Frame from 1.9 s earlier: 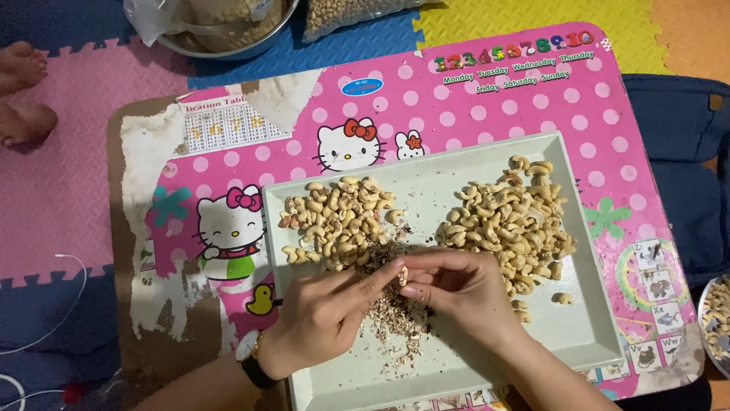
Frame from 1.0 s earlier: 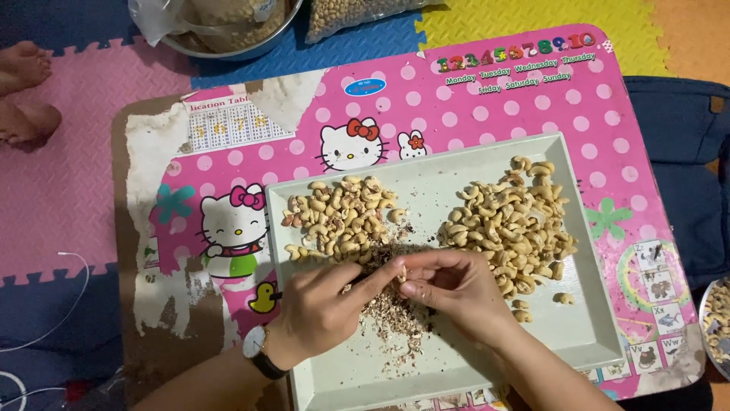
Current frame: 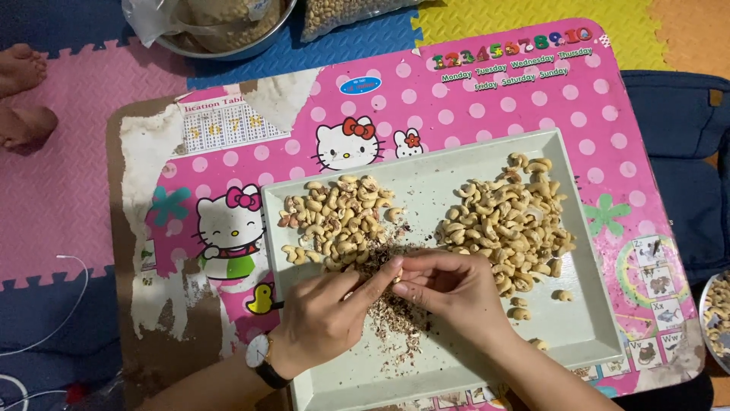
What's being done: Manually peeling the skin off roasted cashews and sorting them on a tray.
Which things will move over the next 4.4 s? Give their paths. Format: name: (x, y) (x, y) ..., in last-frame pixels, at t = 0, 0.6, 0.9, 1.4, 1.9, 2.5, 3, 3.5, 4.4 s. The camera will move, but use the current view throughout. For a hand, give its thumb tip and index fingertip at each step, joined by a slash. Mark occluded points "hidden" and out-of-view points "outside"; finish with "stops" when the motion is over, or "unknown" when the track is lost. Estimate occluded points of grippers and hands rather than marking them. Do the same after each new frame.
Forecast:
small black-handled knife: (356, 287) (356, 287) (356, 287) (356, 287) (279, 303) (282, 304) (283, 304) (360, 284) (279, 300)

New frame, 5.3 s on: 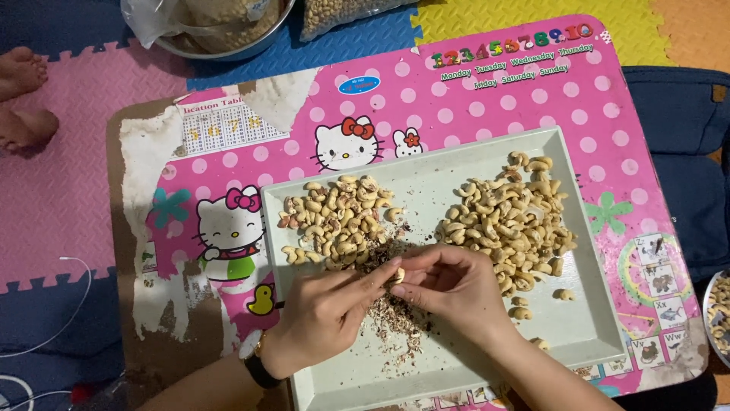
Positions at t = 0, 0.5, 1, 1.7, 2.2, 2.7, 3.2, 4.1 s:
small black-handled knife: (279, 305) (357, 283) hidden hidden hidden hidden hidden (355, 285)
right hand: (401, 296)/(407, 274) (400, 293)/(406, 276) (401, 296)/(401, 271) (401, 296)/(405, 279) (401, 294)/(407, 278) (400, 292)/(408, 255) (403, 292)/(400, 264) (403, 294)/(397, 276)

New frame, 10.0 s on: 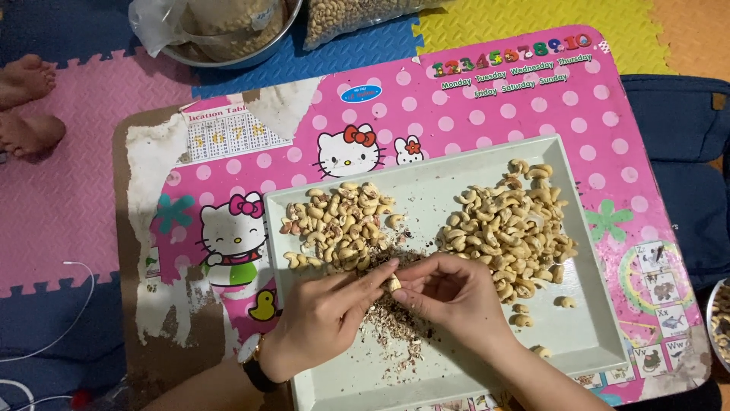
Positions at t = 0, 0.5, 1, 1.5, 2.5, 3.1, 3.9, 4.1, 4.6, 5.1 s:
small black-handled knife: hidden hidden hidden hidden hidden hidden (354, 297) (361, 290) (386, 298) (344, 283)
left hand: (371, 293)/(392, 261) (364, 285)/(380, 248) (375, 298)/(386, 261) (375, 295)/(388, 261) (374, 294)/(391, 259) (364, 287)/(388, 259) (372, 295)/(365, 285) (373, 292)/(379, 267) (382, 300)/(394, 273) (362, 284)/(366, 248)
right hand: (402, 302)/(405, 285) (405, 295)/(393, 268) (408, 287)/(400, 266) (407, 288)/(401, 276) (404, 297)/(407, 272) (404, 299)/(404, 279) (411, 290)/(404, 261) (409, 296)/(404, 274) (404, 308)/(399, 286) (499, 263)/(496, 239)

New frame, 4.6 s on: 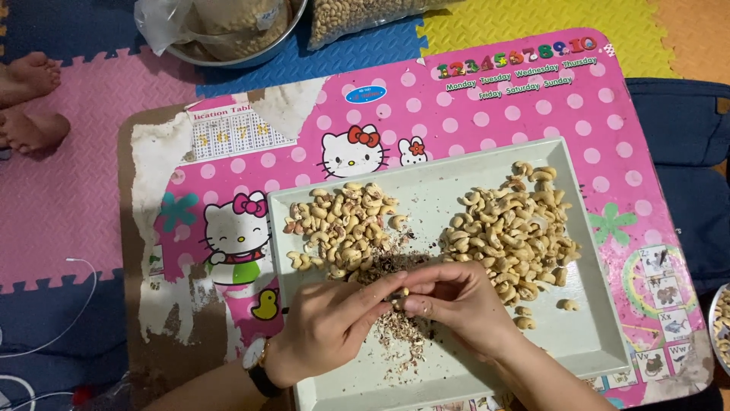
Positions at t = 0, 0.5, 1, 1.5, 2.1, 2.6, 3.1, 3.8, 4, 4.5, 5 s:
small black-handled knife: (389, 298) (348, 283) (332, 286) (341, 286) hidden hidden hidden hidden hidden hidden hidden
left hand: (385, 301)/(397, 274) (365, 285)/(370, 248) (349, 288)/(350, 253) (356, 287)/(365, 254) (376, 301)/(394, 269) (366, 290)/(394, 271) (363, 292)/(392, 270) (372, 295)/(394, 262) (363, 288)/(395, 268) (372, 294)/(393, 267) (368, 294)/(396, 270)
right hand: (406, 309)/(401, 287) (502, 265)/(499, 241) (375, 273)/(362, 256) (403, 270)/(387, 257) (410, 287)/(401, 271) (407, 291)/(399, 276) (403, 291)/(396, 276) (403, 289)/(399, 276) (401, 292)/(397, 279) (407, 290)/(398, 271) (405, 291)/(397, 273)

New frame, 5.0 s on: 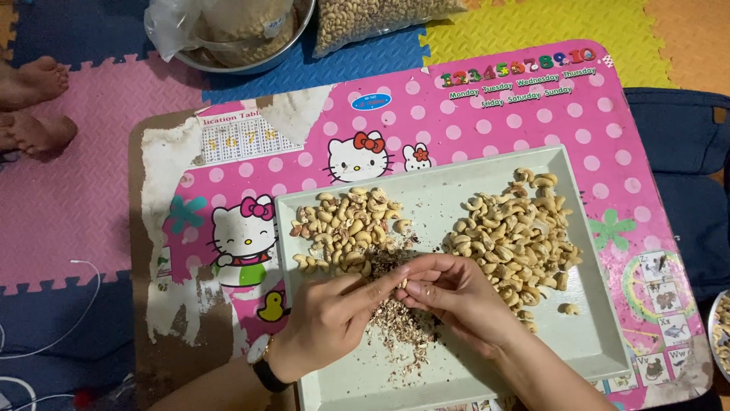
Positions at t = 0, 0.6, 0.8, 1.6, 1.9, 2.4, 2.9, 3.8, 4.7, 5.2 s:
small black-handled knife: hidden hidden hidden (339, 242) (362, 249) (361, 258) (361, 255) (295, 285) (300, 285) (303, 279)
cashew nut: hidden hidden hidden hidden hidden hidden hidden (441, 242) (431, 266) (424, 265)
left hand: (374, 293)/(402, 270) (376, 297)/(400, 266) (379, 295)/(401, 264) (414, 290)/(395, 293) (427, 308)/(409, 306) (428, 325)/(419, 321) (428, 320)/(418, 315) (425, 313)/(419, 313) (407, 282)/(436, 246) (393, 262)/(429, 237)
right hand: (411, 291)/(402, 273) (412, 290)/(402, 270) (412, 290)/(401, 269) (536, 262)/(532, 240) (525, 261)/(520, 235) (377, 272)/(360, 259) (384, 260)/(362, 240) (454, 247)/(438, 226) (440, 271)/(434, 259) (433, 268)/(427, 260)

